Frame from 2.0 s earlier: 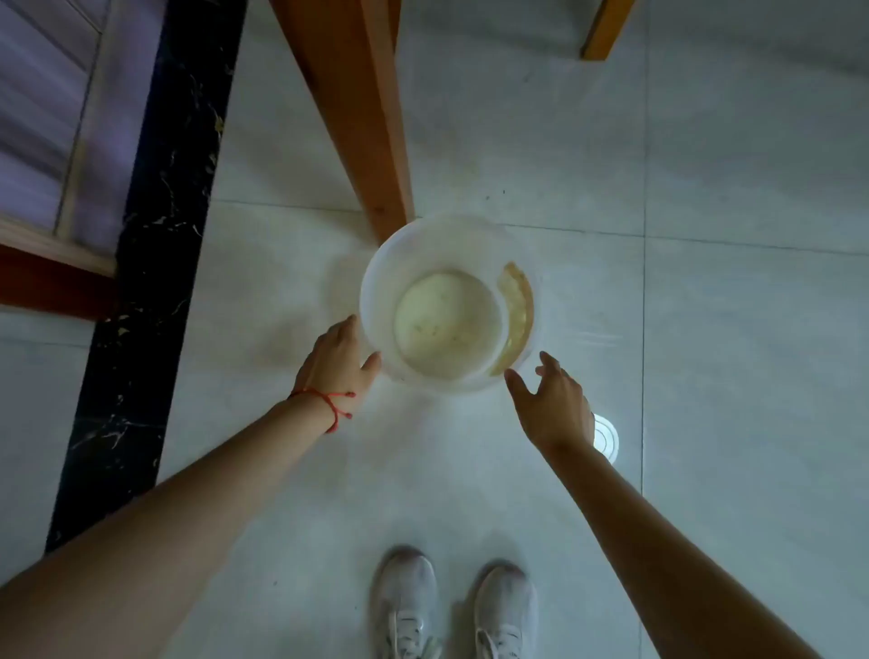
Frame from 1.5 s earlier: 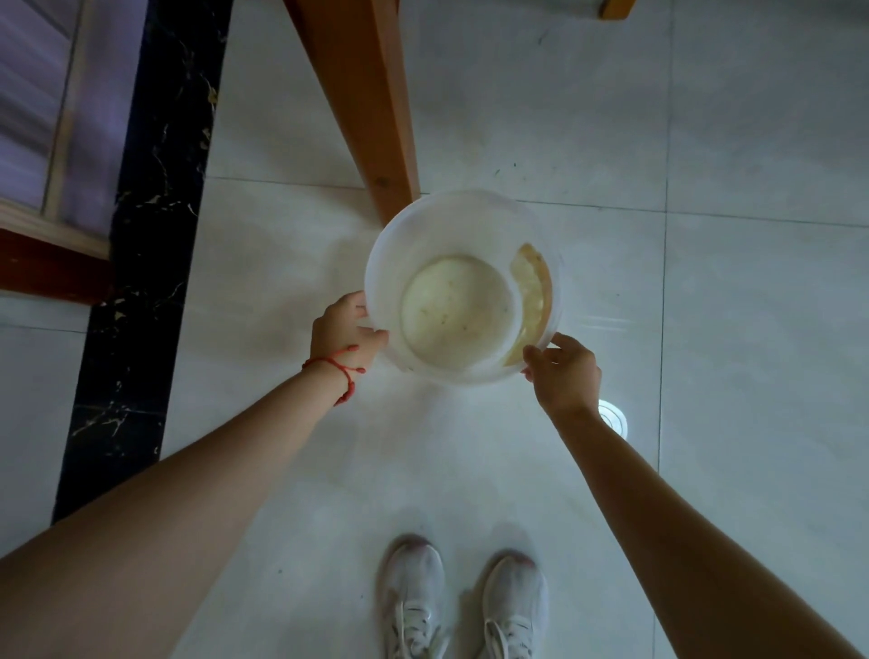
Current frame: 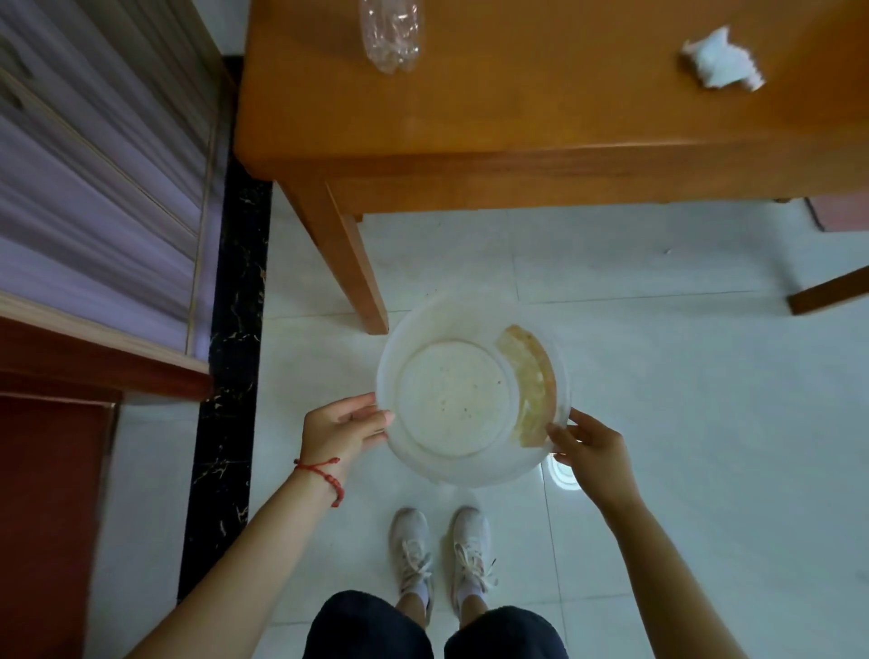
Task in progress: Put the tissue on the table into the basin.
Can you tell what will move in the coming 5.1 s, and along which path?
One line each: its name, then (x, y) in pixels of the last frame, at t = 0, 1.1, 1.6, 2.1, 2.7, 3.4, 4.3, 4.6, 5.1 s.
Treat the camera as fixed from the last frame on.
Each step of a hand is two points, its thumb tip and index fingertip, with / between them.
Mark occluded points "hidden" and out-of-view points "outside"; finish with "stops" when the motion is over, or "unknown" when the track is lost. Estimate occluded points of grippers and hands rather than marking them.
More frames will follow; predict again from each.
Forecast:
translucent plastic basin: (472, 387) (623, 419) (727, 406) (715, 346) (711, 278) (697, 256) (712, 280) (768, 287) outside
crumpled white tissue: (724, 61) (724, 61) (724, 61) (724, 61) (724, 61) (704, 71) (694, 314) (723, 314) (848, 338)
left hand: (390, 414)/(383, 392) (506, 438)/(491, 410) (654, 450)/(604, 427) (644, 384)/(607, 372) (639, 336)/(624, 330) (634, 329)/(623, 320) (638, 329)/(609, 322) (672, 324)/(654, 310) (792, 329)/(768, 312)
right hand: (547, 424)/(550, 406) (794, 498)/(815, 447) outside outside (851, 98)/(837, 76) (721, 77)/(692, 59) (798, 230)/(800, 179) outside outside

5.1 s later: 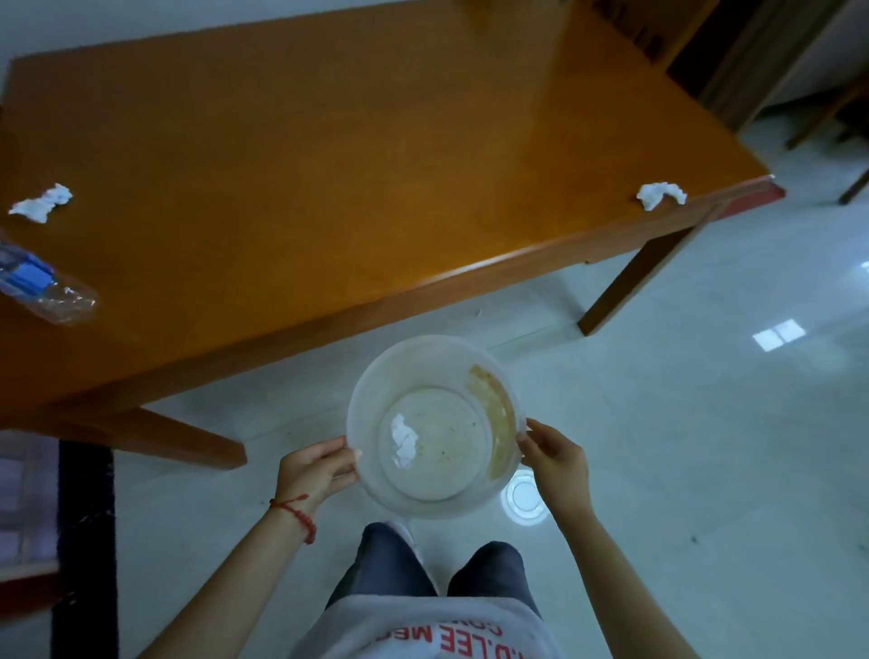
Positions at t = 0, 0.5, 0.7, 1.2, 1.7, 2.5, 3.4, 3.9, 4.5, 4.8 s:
translucent plastic basin: (436, 427) (578, 494) (638, 532) (725, 573) (828, 546) outside (802, 283) (755, 274) (710, 270) (705, 272)
crumpled white tissue: (403, 440) (537, 491) (591, 516) (673, 534) (771, 513) (844, 391) (774, 303) (739, 301) (698, 295) (695, 297)
left hand: (362, 448)/(358, 435) (495, 475)/(493, 460) (549, 493)/(551, 480) (645, 501)/(640, 485) (747, 482)/(741, 469) (814, 368)/(805, 362) (759, 301)/(737, 305) (729, 306)/(719, 310) (690, 304)/(683, 306) (690, 308)/(682, 310)
right hand: (517, 435)/(517, 423) (666, 549)/(667, 532) (726, 610)/(728, 594) outside outside outside outside/(857, 271) (802, 250)/(785, 244) (751, 227)/(739, 221) (698, 191)/(683, 177)

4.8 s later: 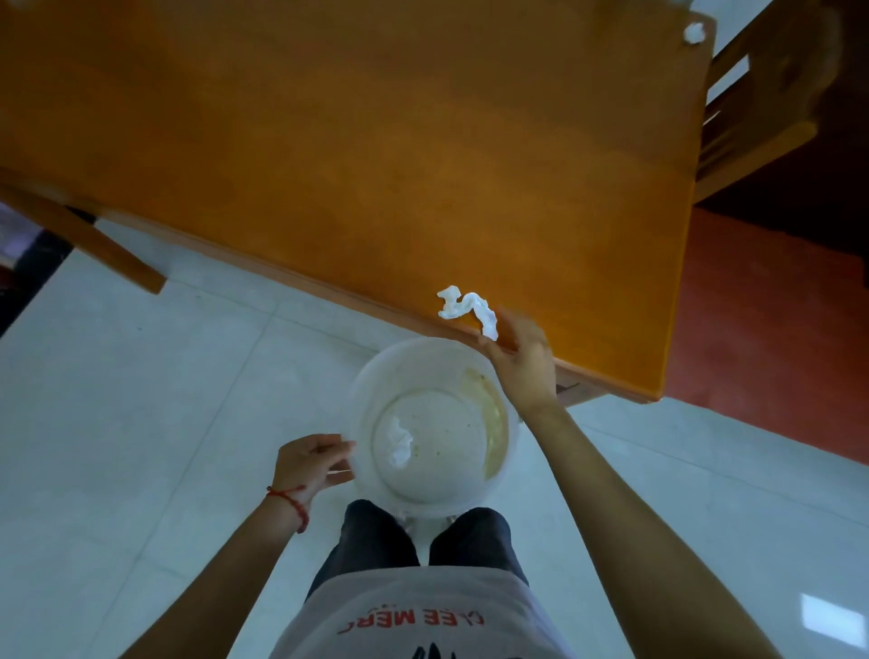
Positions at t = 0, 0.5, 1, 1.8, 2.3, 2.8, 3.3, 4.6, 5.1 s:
translucent plastic basin: (432, 428) (429, 420) (433, 432) (527, 549) outside outside outside outside outside
crumpled white tissue: (399, 443) (398, 433) (399, 441) (488, 532) outside outside outside outside outside
long twisted white tissue: (468, 307) (459, 303) (436, 411) (532, 533) outside outside outside outside outside
left hand: (356, 444)/(352, 440) (354, 439)/(350, 436) (352, 447)/(350, 442) (447, 513)/(443, 506) outside outside (867, 603)/(850, 582) outside outside
right hand: (482, 335)/(495, 310) (475, 309)/(471, 296) (454, 411)/(467, 380) (608, 615)/(616, 593) outside outside outside outside outside

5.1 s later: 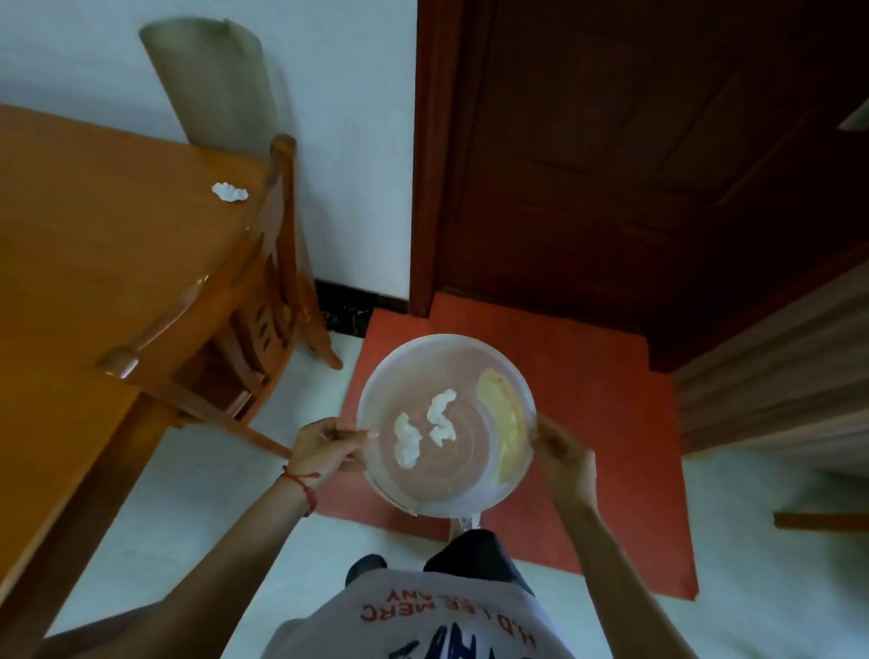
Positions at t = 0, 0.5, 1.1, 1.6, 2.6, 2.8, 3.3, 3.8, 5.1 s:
translucent plastic basin: (447, 425) (458, 306) (410, 219) (391, 193) (368, 197) (369, 199) (367, 206) (366, 210) (382, 214)
crumpled white tissue: (406, 440) (431, 324) (389, 235) (384, 213) (368, 222) (367, 224) (366, 231) (364, 233) (391, 233)
long twisted white tissue: (441, 416) (454, 299) (405, 212) (385, 189) (361, 198) (360, 199) (354, 208) (349, 212) (370, 213)
small white tissue wad: (230, 192) (230, 192) (230, 192) (230, 192) (230, 192) (230, 192) (230, 192) (231, 192) (399, 224)
left hand: (374, 435)/(359, 435) (403, 324)/(391, 330) (364, 239)/(356, 250) (364, 225)/(362, 230) (357, 235)/(358, 239) (356, 237)/(357, 244) (365, 248)/(366, 254) (371, 252)/(372, 254) (395, 255)/(399, 255)
right hand: (529, 438)/(525, 411) (523, 295)/(519, 281) (463, 201)/(460, 193) (425, 161)/(417, 158) (388, 160)/(378, 156) (367, 138)/(356, 133) (262, 142)/(243, 136) (240, 199)/(207, 192) (365, 160)/(346, 157)

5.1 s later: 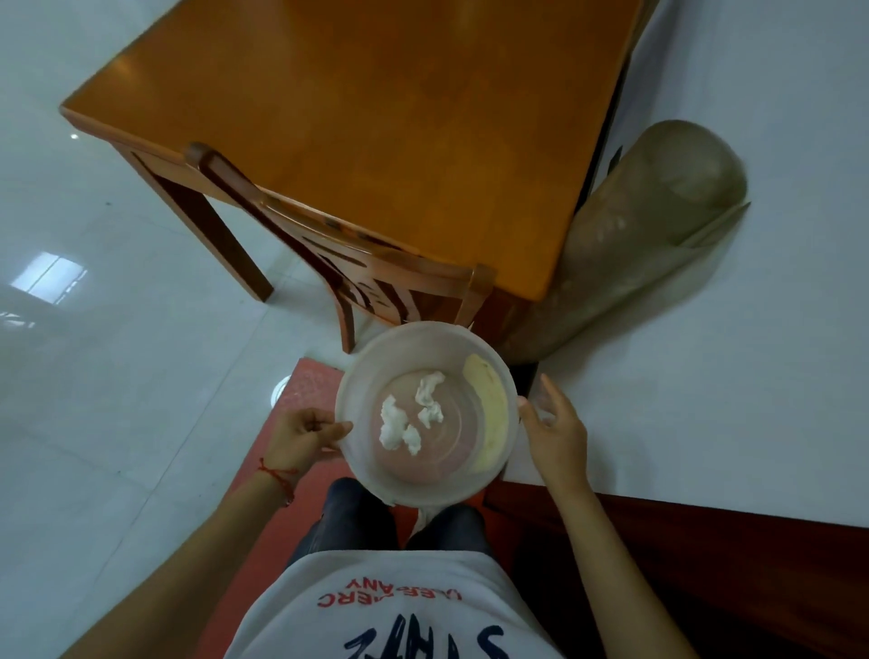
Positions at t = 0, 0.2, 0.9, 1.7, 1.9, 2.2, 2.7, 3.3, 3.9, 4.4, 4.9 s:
translucent plastic basin: (428, 414) (408, 419) (184, 428) outside outside outside outside outside outside outside outside
crumpled white tissue: (391, 423) (373, 431) (147, 454) outside outside outside outside outside outside outside outside
long twisted white tissue: (429, 398) (409, 403) (179, 411) outside outside outside outside outside outside outside outside
small white tissue wad: (411, 438) (413, 449) (221, 433) outside outside outside outside outside outside outside outside
left hand: (351, 424)/(342, 427) (331, 436)/(322, 440) (103, 476)/(88, 483) outside outside outside outside outside outside outside outside
right hand: (518, 397)/(538, 374) (495, 400)/(494, 392) (265, 383)/(274, 374) (0, 334)/outside outside outside outside outside outside outside outside

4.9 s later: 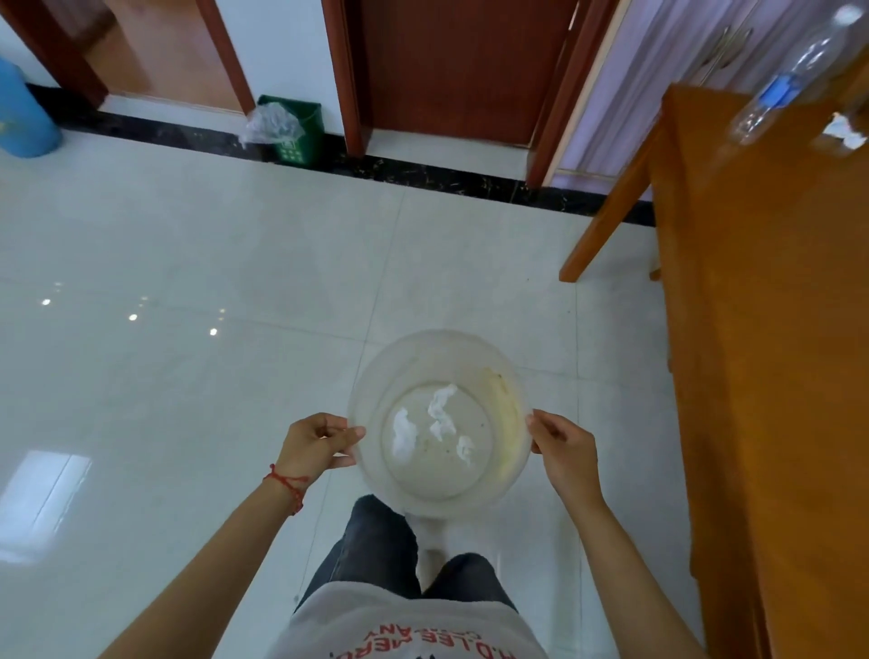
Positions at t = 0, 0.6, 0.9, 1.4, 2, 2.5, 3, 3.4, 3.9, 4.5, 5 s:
translucent plastic basin: (440, 424) (445, 230) (467, 180) (500, 96) (522, 33) (587, 22) (641, 24) (672, 22) (694, 39) (712, 60) (711, 70)
crumpled white tissue: (403, 435) (412, 230) (435, 182) (473, 93) (499, 28) (568, 16) (625, 16) (665, 12) (689, 29) (707, 50) (709, 60)
long twisted white tissue: (441, 412) (447, 220) (468, 174) (500, 89) (524, 30) (591, 20) (646, 23) (678, 21) (699, 39) (715, 61) (716, 72)
small white tissue wad: (464, 448) (457, 247) (477, 198) (508, 108) (555, 66) (586, 37) (633, 34) (660, 27) (677, 43) (693, 64) (693, 73)
left hand: (362, 428)/(356, 430) (383, 224)/(378, 222) (411, 174)/(408, 175) (453, 87)/(449, 89) (485, 17)/(483, 10) (557, 3)/(554, 1) (619, 5)/(619, 2) (663, 6)/(662, 6) (692, 23)/(691, 21) (716, 40)/(711, 47) (718, 44)/(717, 49)
right hand: (527, 416)/(522, 412) (513, 238)/(512, 231) (529, 187)/(526, 178) (555, 105)/(549, 101) (566, 51)/(563, 56) (628, 41)/(624, 47) (670, 45)/(665, 50) (684, 41)/(677, 37) (699, 57)/(692, 60) (716, 77)/(711, 85) (730, 74)/(725, 85)

